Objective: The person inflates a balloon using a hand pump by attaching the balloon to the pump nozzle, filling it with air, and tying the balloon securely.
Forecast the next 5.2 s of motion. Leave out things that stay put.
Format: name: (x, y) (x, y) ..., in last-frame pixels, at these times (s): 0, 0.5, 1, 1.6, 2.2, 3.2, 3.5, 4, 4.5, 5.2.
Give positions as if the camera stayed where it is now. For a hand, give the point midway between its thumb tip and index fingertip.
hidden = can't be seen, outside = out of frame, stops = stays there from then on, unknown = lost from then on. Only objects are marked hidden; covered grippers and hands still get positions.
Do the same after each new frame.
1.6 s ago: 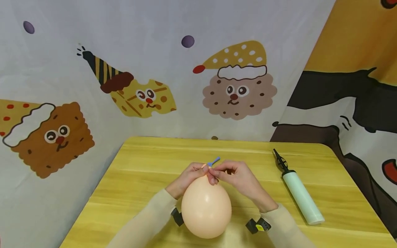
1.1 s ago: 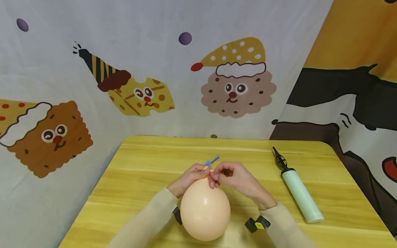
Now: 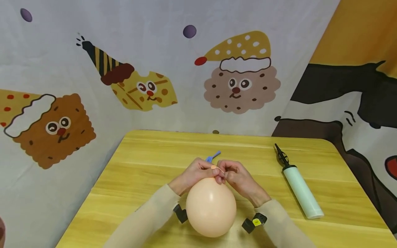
peach balloon: (211, 206) (210, 203) (215, 196) (217, 196) (221, 196) (220, 198) (216, 200) (220, 202) (216, 201) (213, 201)
left hand: (221, 175) (219, 171) (219, 165) (222, 165) (222, 163) (225, 164) (225, 168) (227, 168) (224, 168) (218, 168)
right hand: (225, 178) (224, 176) (219, 166) (222, 168) (225, 167) (234, 172) (232, 176) (232, 169) (231, 167) (226, 167)

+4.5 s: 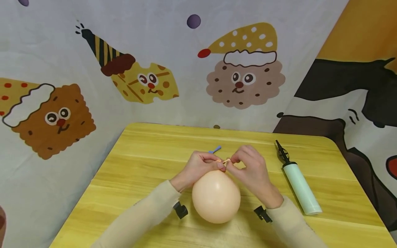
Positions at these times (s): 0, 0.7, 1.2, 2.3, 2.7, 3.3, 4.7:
peach balloon: (216, 196) (213, 197) (211, 197) (217, 196) (218, 191) (219, 184) (213, 169)
left hand: (225, 164) (219, 164) (220, 164) (220, 175) (220, 166) (221, 160) (212, 161)

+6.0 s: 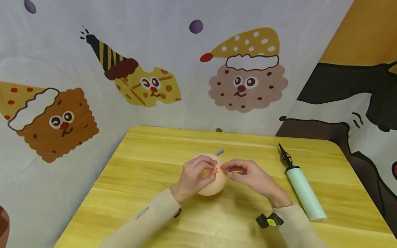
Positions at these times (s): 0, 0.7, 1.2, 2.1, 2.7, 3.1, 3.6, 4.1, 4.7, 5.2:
peach balloon: (212, 176) (217, 175) (214, 163) (153, 137) (151, 135) (157, 129) stops
blue balloon: (220, 152) (220, 152) (220, 152) (220, 152) (220, 152) (220, 152) (216, 160) (214, 163) (218, 144) (202, 152)
left hand: (214, 168) (204, 156) (203, 158) (155, 140) (155, 136) (199, 146) (221, 156) (223, 158) (211, 147) (203, 146)
right hand: (226, 171) (227, 171) (227, 160) (236, 159) (243, 162) (258, 165) (272, 169) unknown

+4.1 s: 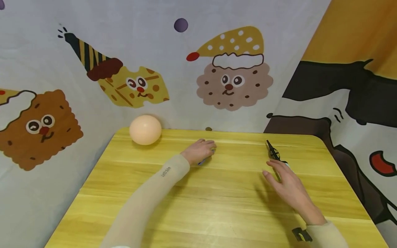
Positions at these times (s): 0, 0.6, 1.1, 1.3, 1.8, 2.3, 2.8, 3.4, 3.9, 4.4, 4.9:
blue balloon: (202, 163) (204, 143) (188, 152) (184, 154) (183, 158) (181, 159) (181, 158) (179, 158) (180, 157) (180, 158) (178, 161)
mint green hand pump: (285, 170) (287, 179) (287, 181) (285, 182) (285, 182) (285, 181) (265, 183) (233, 194) (228, 192) (224, 188) (222, 187)
left hand: (213, 157) (201, 146) (193, 145) (190, 147) (192, 152) (191, 151) (192, 150) (191, 149) (193, 149) (194, 151) (198, 152)

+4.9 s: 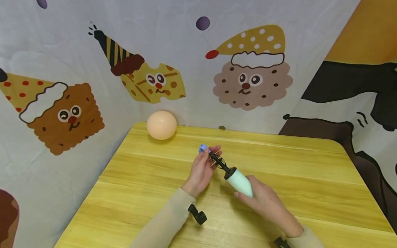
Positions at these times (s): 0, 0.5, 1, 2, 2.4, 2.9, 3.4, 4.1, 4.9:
blue balloon: (204, 149) (202, 149) (203, 145) (200, 145) (201, 144) (197, 145) (196, 145) (197, 144) (193, 143)
mint green hand pump: (239, 182) (237, 182) (237, 181) (233, 180) (234, 179) (232, 180) (230, 180) (230, 179) (226, 180)
left hand: (213, 149) (213, 152) (211, 148) (213, 149) (208, 147) (212, 150) (206, 147) (201, 142) (200, 142)
right hand: (240, 188) (239, 188) (238, 187) (234, 186) (235, 184) (233, 185) (233, 186) (231, 185) (226, 185)

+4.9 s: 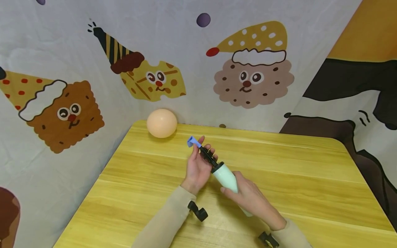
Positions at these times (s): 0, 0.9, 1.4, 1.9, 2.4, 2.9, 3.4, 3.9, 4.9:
blue balloon: (193, 142) (191, 144) (186, 146) (188, 145) (181, 141) (170, 130) (166, 131) (173, 135) (172, 135)
mint green hand pump: (226, 178) (224, 180) (218, 181) (220, 181) (219, 184) (225, 187) (223, 187) (213, 177) (214, 180)
left hand: (200, 141) (201, 146) (196, 148) (199, 147) (194, 144) (185, 137) (182, 139) (190, 144) (191, 146)
right hand: (226, 183) (224, 184) (218, 186) (220, 184) (220, 187) (227, 191) (225, 190) (214, 182) (218, 190)

